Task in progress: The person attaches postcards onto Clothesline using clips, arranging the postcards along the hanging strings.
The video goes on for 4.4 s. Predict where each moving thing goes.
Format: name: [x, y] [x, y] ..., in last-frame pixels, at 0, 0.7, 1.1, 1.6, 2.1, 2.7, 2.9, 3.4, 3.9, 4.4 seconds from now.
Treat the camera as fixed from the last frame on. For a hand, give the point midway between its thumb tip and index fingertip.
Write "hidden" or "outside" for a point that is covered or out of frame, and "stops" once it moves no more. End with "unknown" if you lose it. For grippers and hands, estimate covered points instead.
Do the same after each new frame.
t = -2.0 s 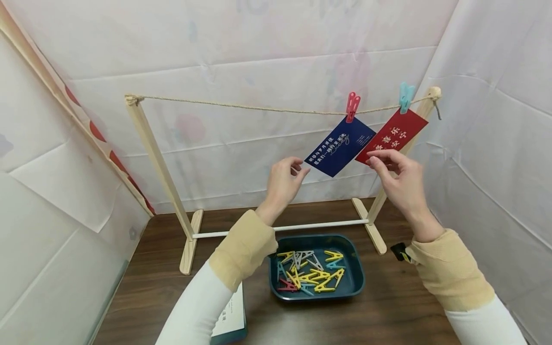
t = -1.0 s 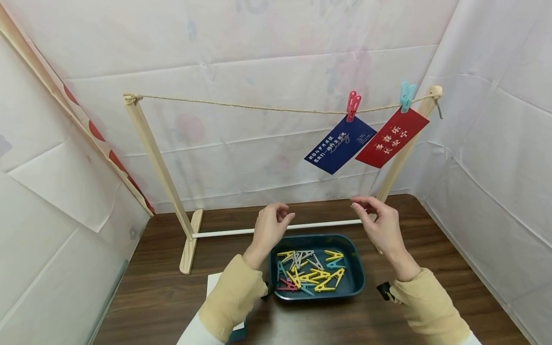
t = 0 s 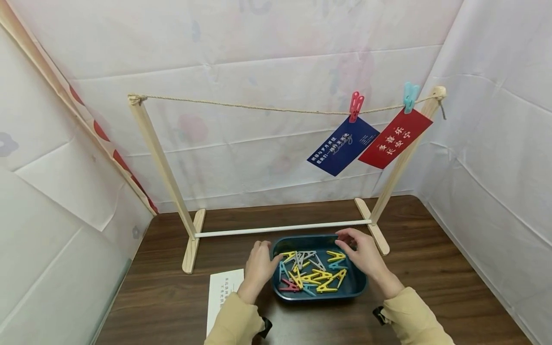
left hand: [269, 252] [265, 264] [266, 268] stops
right hand: [330, 240] [321, 249] [320, 251] [319, 254] [319, 259] [322, 261] [322, 262] [321, 261] [318, 258] [318, 253]

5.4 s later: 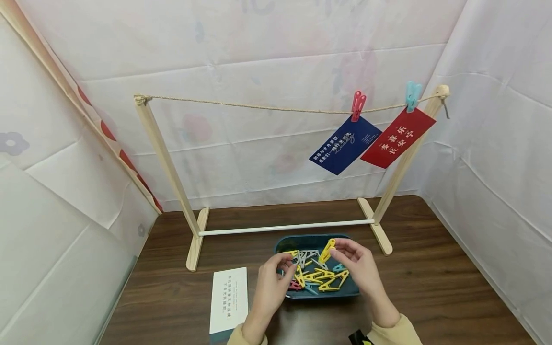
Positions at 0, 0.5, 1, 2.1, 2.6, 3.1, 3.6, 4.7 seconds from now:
yellow clothespin: [327, 251] [325, 259] [322, 264] [317, 273] [315, 280] [319, 282] [326, 287] [327, 291]
left hand: [288, 263] [308, 266] [311, 268] [306, 278] [303, 281] [273, 284] [239, 297] [216, 313]
right hand: [325, 249] [325, 255] [323, 261] [320, 270] [318, 276] [322, 280] [328, 284] [329, 289]

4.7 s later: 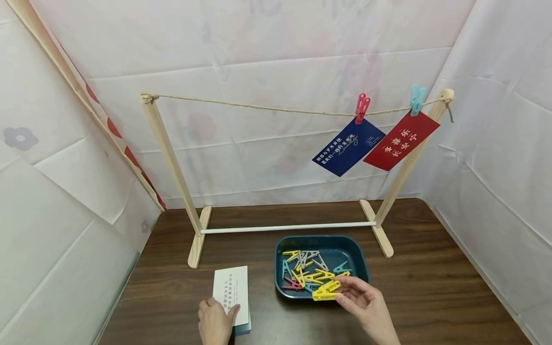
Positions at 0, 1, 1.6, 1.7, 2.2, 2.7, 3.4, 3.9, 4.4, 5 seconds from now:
yellow clothespin: [327, 291] [327, 292] [327, 292] [327, 292] [326, 293] [329, 290] [333, 281] [334, 266] [336, 247] [332, 215]
white postcard with dark text: [230, 296] [231, 296] [229, 297] [229, 298] [229, 294] [236, 283] [245, 274] [251, 267] [258, 256] [268, 238]
left hand: [216, 310] [211, 312] [207, 312] [206, 311] [208, 304] [211, 297] [220, 287] [225, 280] [231, 269] [240, 250]
right hand: [330, 289] [330, 290] [331, 290] [330, 291] [329, 290] [331, 288] [336, 277] [337, 264] [337, 247] [333, 216]

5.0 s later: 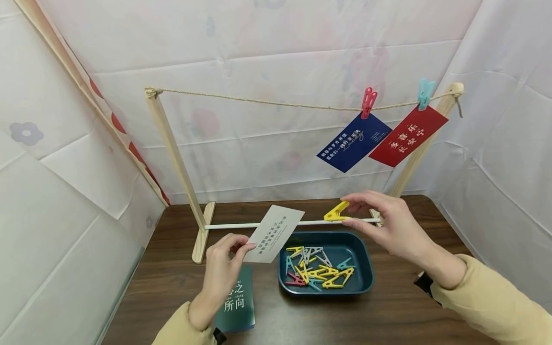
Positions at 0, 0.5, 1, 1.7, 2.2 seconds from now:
yellow clothespin: [337, 212] [336, 187] [336, 162] [335, 136] [334, 120]
white postcard with dark text: [273, 234] [278, 218] [282, 199] [284, 177] [290, 163]
left hand: [245, 246] [250, 227] [255, 208] [258, 184] [263, 171]
right hand: [339, 213] [336, 186] [335, 161] [334, 132] [332, 116]

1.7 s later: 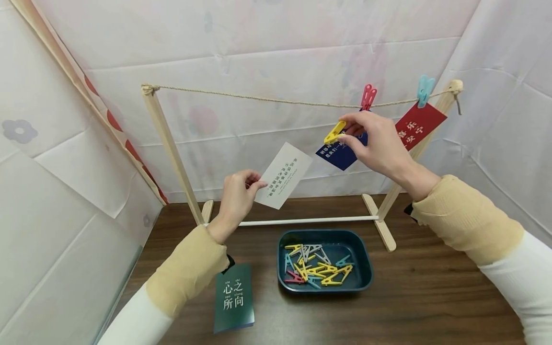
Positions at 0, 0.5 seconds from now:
yellow clothespin: [335, 133] [334, 117]
white postcard with dark text: [283, 175] [289, 161]
left hand: [257, 182] [262, 169]
right hand: [333, 130] [332, 114]

